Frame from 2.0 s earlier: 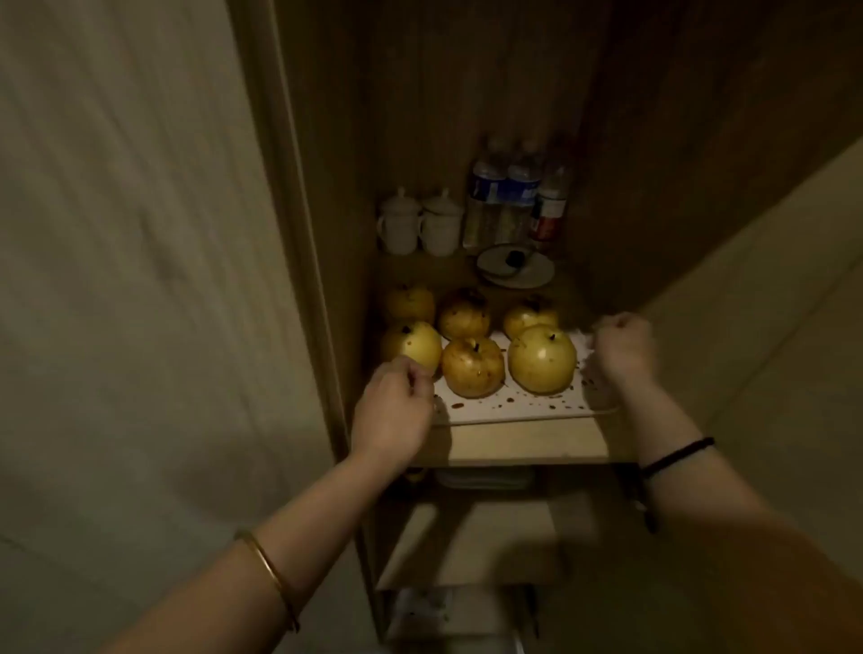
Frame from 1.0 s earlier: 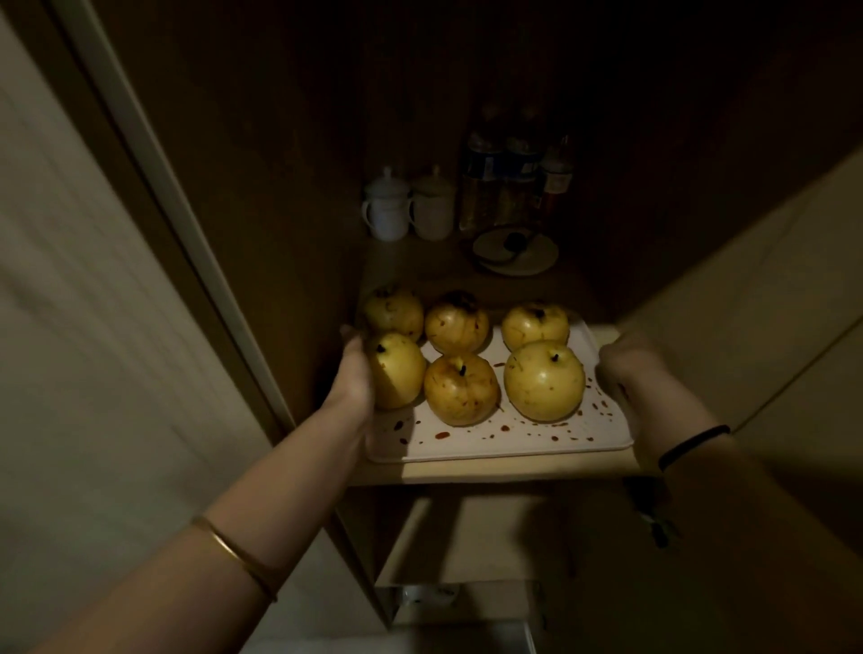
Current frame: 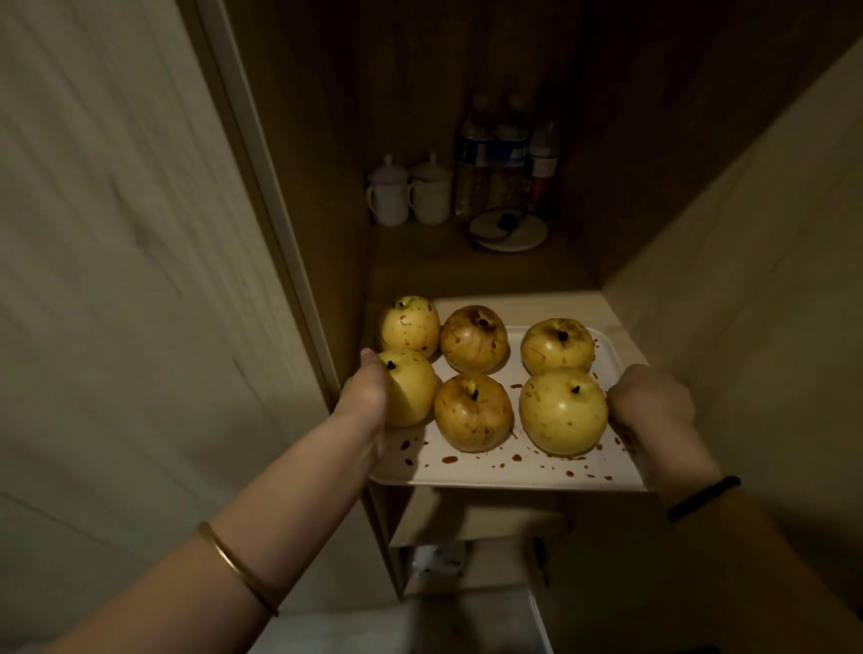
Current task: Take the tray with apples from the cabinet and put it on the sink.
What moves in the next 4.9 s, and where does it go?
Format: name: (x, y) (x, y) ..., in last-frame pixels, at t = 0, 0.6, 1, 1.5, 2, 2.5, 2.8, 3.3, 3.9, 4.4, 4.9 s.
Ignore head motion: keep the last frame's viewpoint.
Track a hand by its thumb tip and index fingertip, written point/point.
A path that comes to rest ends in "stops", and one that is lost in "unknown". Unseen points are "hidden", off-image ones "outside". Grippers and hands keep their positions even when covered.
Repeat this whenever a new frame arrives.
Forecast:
white stained tray: (504, 407) (508, 445) (510, 468) (505, 512) outside outside outside hidden hidden hidden hidden
small golden apple: (557, 347) (572, 379) (577, 400) (580, 435) (532, 569) outside outside outside hidden hidden hidden
large yellow-green apple: (562, 411) (576, 454) (587, 484) (591, 531) outside outside outside outside hidden hidden hidden
brownish bruised apple: (475, 340) (480, 368) (481, 386) (473, 425) (386, 590) outside outside hidden hidden hidden hidden
golden-brown apple: (473, 413) (477, 452) (482, 480) (474, 529) outside outside outside hidden hidden hidden hidden
speckled yellow apple: (409, 326) (407, 351) (405, 371) (390, 406) (277, 573) outside outside hidden hidden hidden hidden
smooth yellow apple: (403, 387) (399, 421) (399, 450) (384, 492) outside outside outside hidden hidden hidden hidden
left hand: (367, 342)/(377, 370) (365, 375)/(378, 413) (387, 398)/(411, 432) (387, 440)/(398, 484) (287, 619)/(306, 649) outside unknown
right hand: (624, 393)/(627, 400) (638, 394)/(625, 423) (645, 414)/(626, 439) (657, 454)/(634, 473) (630, 581)/(602, 619) (338, 614)/outside outside outside unknown

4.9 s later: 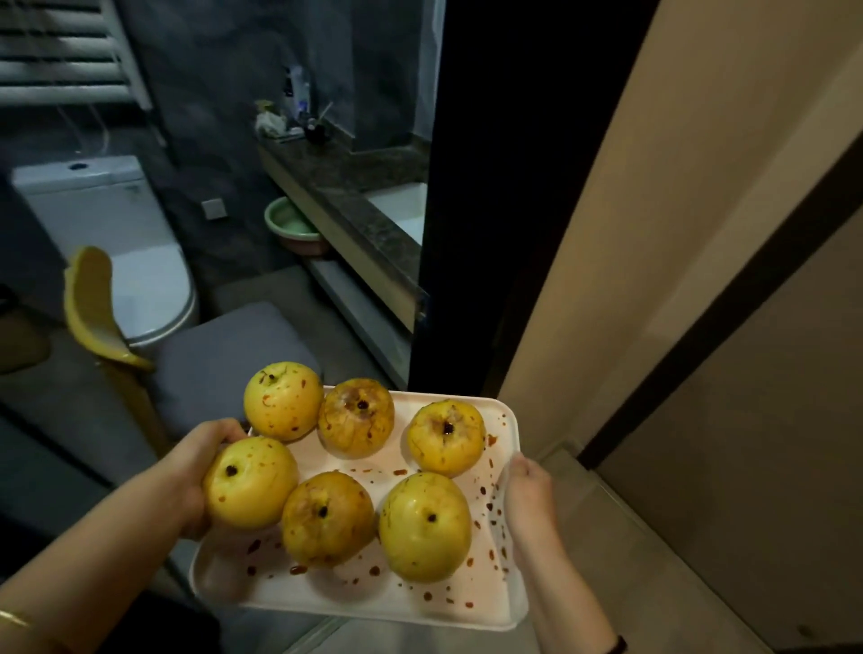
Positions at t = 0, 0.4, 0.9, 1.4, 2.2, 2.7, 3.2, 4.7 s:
white stained tray: (369, 507) (291, 471) (232, 340) (240, 271) (269, 212) (337, 198) (351, 192) (369, 173)
small golden apple: (446, 437) (361, 400) (292, 290) (290, 233) (313, 188) (374, 178) (388, 176) (399, 162)
large yellow-green apple: (425, 526) (341, 481) (278, 350) (281, 280) (301, 223) (361, 209) (372, 203) (383, 181)
brownish bruised apple: (356, 418) (279, 390) (221, 280) (232, 224) (267, 176) (334, 166) (352, 162) (372, 150)
golden-brown apple: (328, 519) (249, 479) (195, 340) (212, 264) (246, 201) (316, 186) (332, 179) (354, 160)
speckled yellow apple: (283, 401) (207, 378) (157, 265) (180, 211) (226, 160) (301, 151) (324, 146) (351, 133)
smooth yellow apple: (251, 483) (177, 453) (133, 320) (163, 249) (209, 187) (286, 171) (307, 163) (336, 145)
left hand: (258, 454)/(248, 463) (165, 440)/(162, 448) (130, 299)/(126, 298) (156, 234)/(150, 229) (207, 176)/(198, 170) (288, 169)/(285, 165) (307, 159)/(307, 158) (338, 148)/(337, 145)
right hand: (517, 453)/(492, 474) (427, 406)/(407, 423) (350, 303)/(331, 317) (338, 253)/(323, 263) (355, 211)/(342, 217) (412, 193)/(403, 204) (417, 190)/(412, 199) (422, 181)/(412, 181)

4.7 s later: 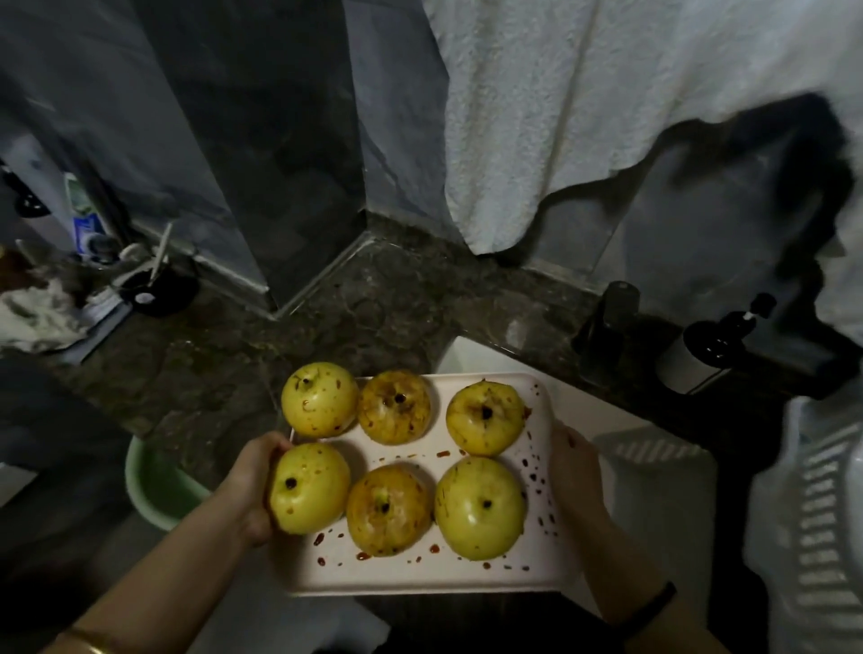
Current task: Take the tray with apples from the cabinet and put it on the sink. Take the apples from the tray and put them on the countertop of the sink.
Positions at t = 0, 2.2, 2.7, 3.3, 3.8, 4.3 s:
white stained tray: (421, 483) (326, 405) stops
small golden apple: (485, 417) (380, 367) (377, 363) (377, 363) (374, 365) (467, 306)
large yellow-green apple: (480, 507) (360, 425) (358, 413) stops
brownish bruised apple: (395, 407) (317, 350) stops
golden-brown apple: (388, 510) (293, 414) (291, 409) stops
speckled yellow apple: (320, 399) (262, 336) stops
smooth yellow apple: (307, 487) (244, 387) (237, 390) stops
left hand: (298, 449)/(299, 462) (244, 351)/(225, 367) (318, 403)/(304, 373) (360, 459)/(316, 397) (380, 428)/(345, 380) (377, 432)/(349, 369)
right hand: (551, 430)/(535, 451) (426, 381)/(419, 394) (426, 409)/(433, 408) (388, 387)/(403, 354) (376, 384)/(358, 338) (445, 320)/(487, 288)

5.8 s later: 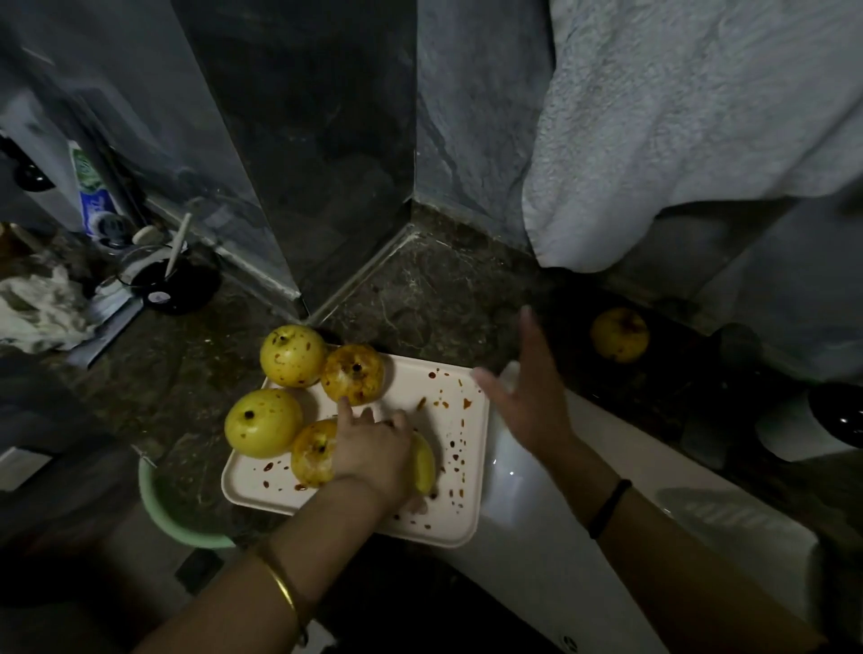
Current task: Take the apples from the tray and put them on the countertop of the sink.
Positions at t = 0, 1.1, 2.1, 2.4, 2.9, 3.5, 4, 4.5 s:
large yellow-green apple: (407, 464) (399, 458) (531, 328) (543, 309) (555, 300) stops
left hand: (424, 490)/(398, 393) (345, 480)/(326, 442) (364, 415)/(360, 384) (371, 417)/(355, 393) (372, 417)/(355, 394) (383, 427)/(359, 408) (426, 451)/(396, 403) (322, 420)/(309, 371)
right hand: (468, 371)/(523, 306) (377, 503)/(402, 415) (502, 347)/(553, 303) (521, 345)/(564, 297) (532, 314)/(580, 281) (502, 362)/(558, 302) (505, 473)/(500, 457) (393, 427)/(404, 393)

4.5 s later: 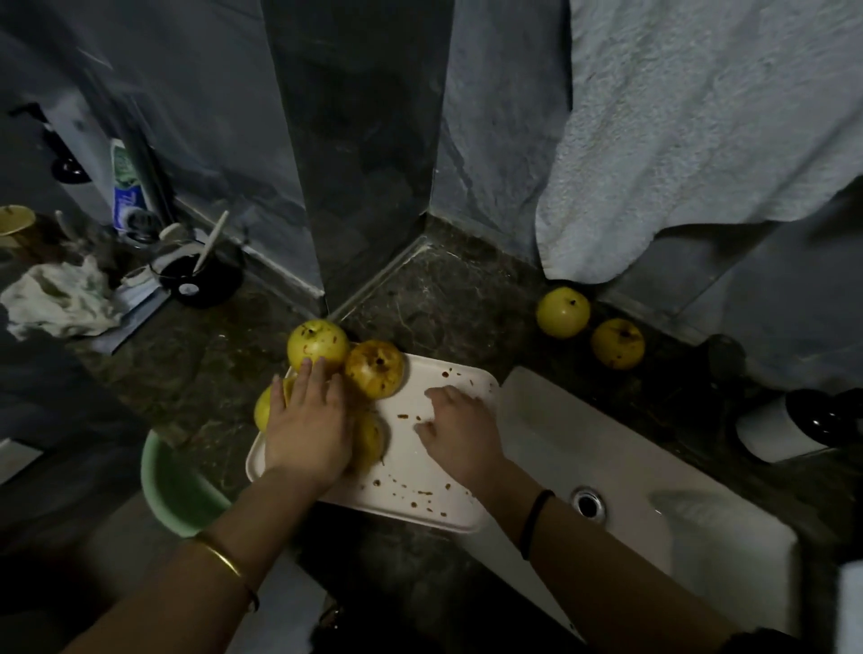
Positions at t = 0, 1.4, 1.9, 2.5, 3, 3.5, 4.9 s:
brownish bruised apple: (375, 369) (455, 357) (604, 372) (596, 374) (575, 355) stops
golden-brown apple: (353, 440) (353, 440) (353, 440) (353, 440) (353, 440) (353, 440) (395, 407)
left hand: (351, 404)/(338, 360) (340, 382)/(346, 337) (346, 371)/(346, 331) (348, 388)/(347, 326) (345, 376)/(349, 325) (350, 375)/(359, 325) (305, 447)/(292, 405)
right hand: (415, 416)/(423, 386) (432, 374)/(468, 347) (575, 362)/(629, 374) (564, 370)/(628, 374) (549, 347)/(617, 358) (533, 358)/(613, 361) (370, 427)/(418, 373)

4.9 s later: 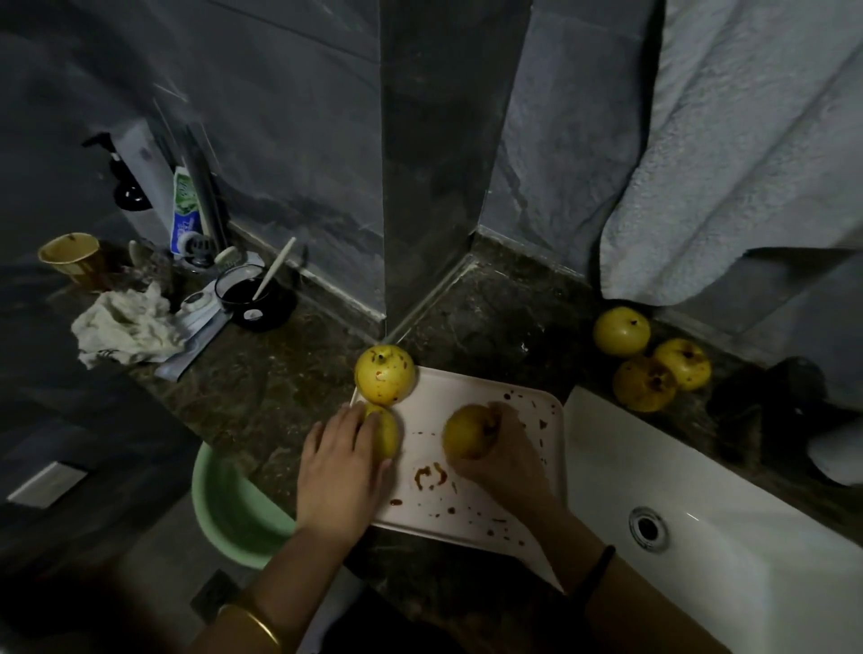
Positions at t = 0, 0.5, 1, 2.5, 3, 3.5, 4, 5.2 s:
golden-brown apple: (473, 434) (625, 401) (713, 334) (689, 324) stops
speckled yellow apple: (384, 373) (384, 373) (384, 373) (384, 373) (384, 373) (380, 369) (465, 380) (579, 348)
left hand: (385, 476)/(368, 433) (394, 483)/(394, 422) (441, 451)/(427, 417) (428, 454)/(419, 428) (383, 476)/(356, 441) (372, 473)/(354, 439) (362, 424)/(361, 405) (373, 446)/(369, 387)
right hand: (448, 455)/(488, 398) (592, 411)/(638, 385) (673, 336)/(722, 325) (654, 325)/(720, 316) (460, 373)/(506, 330) (353, 394)/(391, 336) (440, 395)/(484, 348) (551, 358)/(610, 338)

